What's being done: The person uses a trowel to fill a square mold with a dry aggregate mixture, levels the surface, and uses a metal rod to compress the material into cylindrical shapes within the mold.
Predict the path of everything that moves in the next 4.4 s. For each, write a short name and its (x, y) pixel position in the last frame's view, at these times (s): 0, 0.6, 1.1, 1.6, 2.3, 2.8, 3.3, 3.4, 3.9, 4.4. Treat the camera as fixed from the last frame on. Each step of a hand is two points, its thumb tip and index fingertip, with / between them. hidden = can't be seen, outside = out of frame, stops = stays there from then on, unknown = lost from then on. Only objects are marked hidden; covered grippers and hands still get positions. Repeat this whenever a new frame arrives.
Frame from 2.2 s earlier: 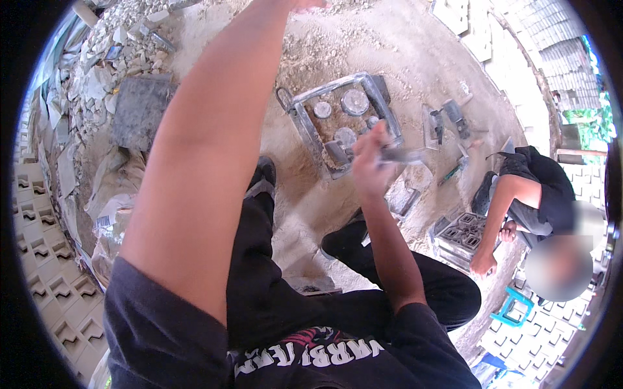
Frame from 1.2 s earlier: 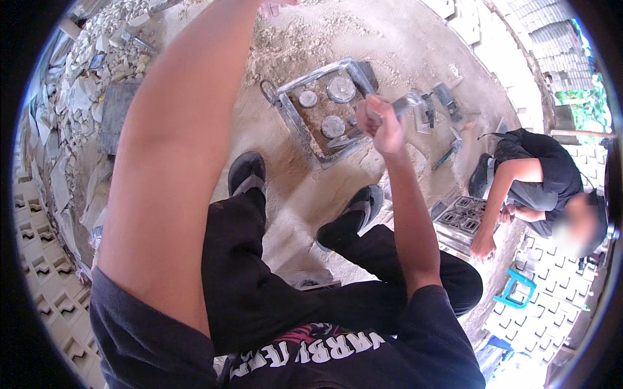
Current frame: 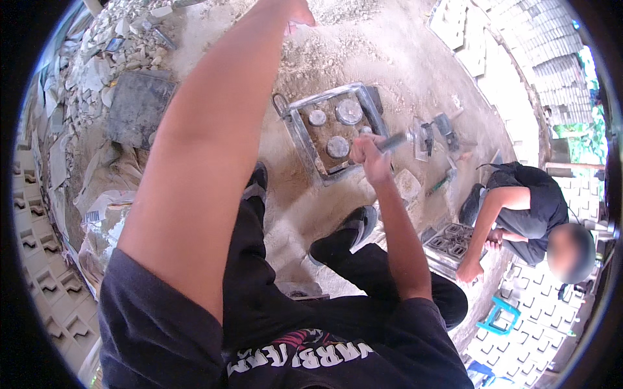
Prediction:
metal tamper rod with flat head: (382, 145) (351, 108) (356, 104) (363, 109) (372, 135) (350, 90) (337, 90) (343, 101) (446, 119) (501, 148)
left hand: (302, 21)/(289, 21) (310, 27)/(299, 24) (307, 28)/(294, 25) (308, 28)/(294, 24) (313, 27)/(300, 24) (305, 28)/(296, 22) (303, 30)/(294, 26) (292, 27)/(286, 25) (384, 35)/(378, 25) (461, 152)/(459, 132)
right hand: (360, 127)/(363, 148) (357, 88)/(346, 111) (356, 87)/(350, 103) (370, 85)/(356, 110) (354, 102)/(345, 124) (330, 68)/(330, 96) (321, 73)/(321, 97) (317, 79)/(316, 100) (460, 85)/(445, 108) (546, 127)/(513, 135)

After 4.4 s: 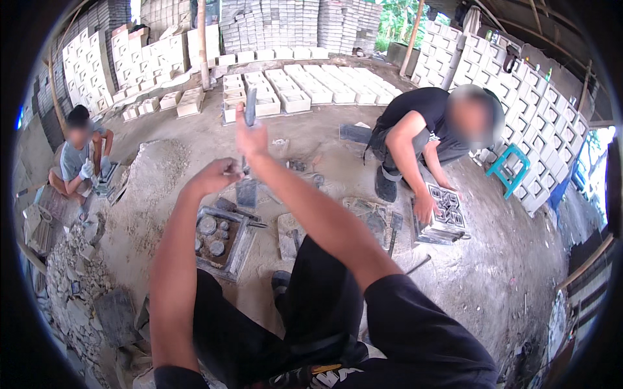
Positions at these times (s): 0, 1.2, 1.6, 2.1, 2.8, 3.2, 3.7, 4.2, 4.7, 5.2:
metal tamper rod with flat head: (249, 146) (204, 179) (218, 190) (198, 211) (192, 216) (204, 214) (209, 215) (201, 221) stops
left hand: (239, 178)/(235, 170) (210, 204)/(203, 199) (217, 215)/(214, 210) (161, 181)/(168, 193) (152, 180)/(157, 184) (157, 182)/(161, 184) (173, 180)/(176, 184) (160, 178)/(162, 181) (155, 180)/(160, 183) (161, 182)/(166, 186)
right hand: (237, 107)/(238, 135) (192, 142)/(202, 165) (205, 160)/(209, 174) (198, 186)/(205, 202) (186, 203)/(191, 215) (202, 198)/(206, 210) (210, 194)/(212, 206) (201, 202)/(206, 215) (191, 219)/(200, 230) (196, 212)/(202, 224)

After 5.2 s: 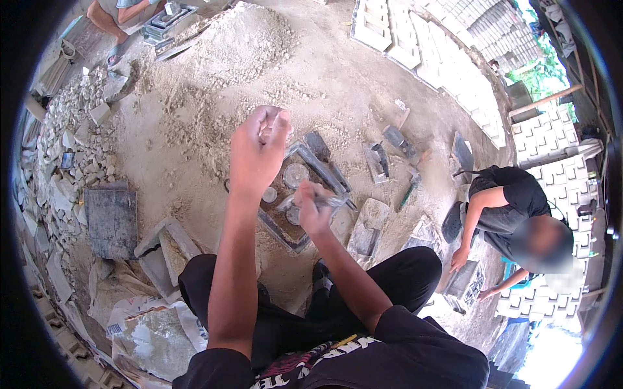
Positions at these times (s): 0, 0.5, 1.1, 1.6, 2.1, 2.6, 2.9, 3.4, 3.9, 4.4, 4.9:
metal tamper rod with flat head: (311, 200) (317, 205) (311, 204) (303, 208) (291, 197) (284, 147) (279, 147) (283, 164) (278, 166) (285, 164) (299, 143)
left hand: (282, 115)/(282, 121) (296, 122)/(288, 125) (271, 110)/(272, 117) (276, 111)/(275, 115) (248, 104)/(253, 109) (229, 92)/(237, 97) (224, 92)/(233, 98) (221, 92)/(229, 95) (226, 94)/(237, 98) (255, 85)/(264, 89) (245, 88)/(254, 93)
right hand: (305, 176)/(304, 198) (307, 179)/(305, 201) (294, 187)/(299, 206) (280, 204)/(292, 215) (261, 195)/(274, 208) (279, 135)/(275, 155) (265, 123)/(273, 153) (259, 162)/(269, 175) (254, 161)/(269, 175) (270, 159)/(275, 167) (289, 139)/(299, 148)

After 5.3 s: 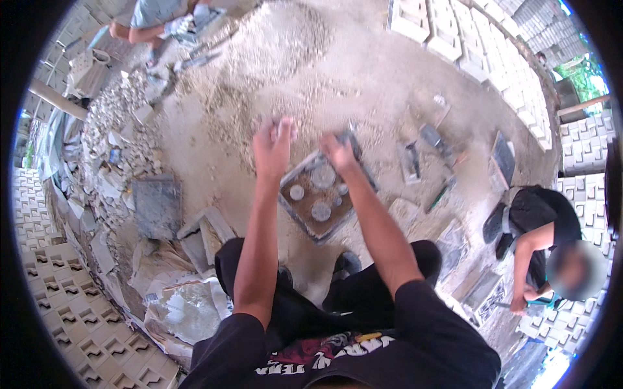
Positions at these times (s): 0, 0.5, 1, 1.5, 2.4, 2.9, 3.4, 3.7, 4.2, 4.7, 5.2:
metal tamper rod with flat head: (335, 148) (585, 151) hidden hidden hidden hidden hidden hidden hidden hidden hidden
left hand: (286, 117)/(291, 120) (553, 235)/(480, 255) unknown

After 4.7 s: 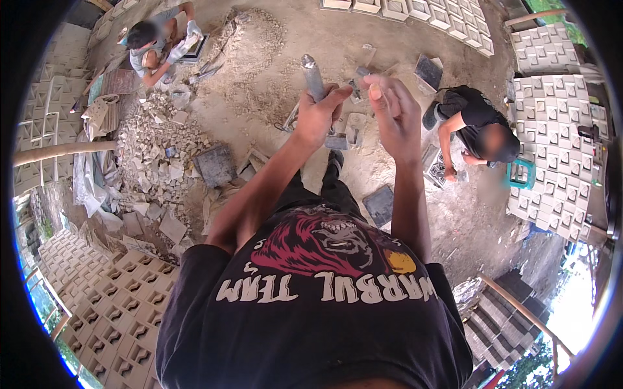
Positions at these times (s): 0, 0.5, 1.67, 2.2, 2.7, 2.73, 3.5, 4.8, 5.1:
metal tamper rod with flat head: (321, 102) (334, 98) (323, 124) (317, 114) (314, 119) (313, 118) (307, 114) (309, 126) (306, 124)
left hand: (346, 88)/(335, 108) (352, 106)/(349, 103) (317, 129)/(316, 124) (303, 105)/(303, 97) (302, 99)/(297, 95) (302, 99)/(297, 96) (298, 106)/(296, 103) (292, 110)/(293, 100) (289, 108)/(289, 99)
right hand: (367, 91)/(367, 81) (334, 98)/(340, 86) (325, 121)/(327, 116) (315, 104)/(315, 113) (309, 111)/(311, 119) (309, 110)/(311, 118) (303, 108)/(303, 115) (302, 124)/(303, 127) (299, 120)/(301, 125)

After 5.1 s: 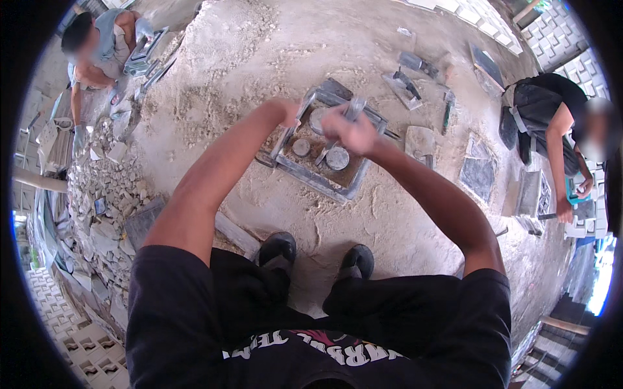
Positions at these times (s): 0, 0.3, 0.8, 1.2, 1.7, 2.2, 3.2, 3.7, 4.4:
metal tamper rod with flat head: (341, 129) (345, 131) (336, 140) (347, 141) (355, 156) (390, 143) (381, 111) (381, 104) (352, 91)
left hand: (298, 126)/(299, 111) (304, 124)/(304, 111) (299, 124)/(320, 98) (305, 123)/(328, 98) (310, 128)/(325, 99) (308, 125)/(322, 96) (307, 116)/(308, 102) (307, 115)/(307, 105) (373, 81)/(362, 98)
right hand: (322, 118)/(328, 134) (327, 106)/(336, 135) (316, 130)/(325, 140) (328, 130)/(333, 137) (333, 147)/(345, 161) (380, 135)/(395, 155) (379, 82)/(375, 104) (384, 64)/(376, 92) (390, 94)/(387, 89)

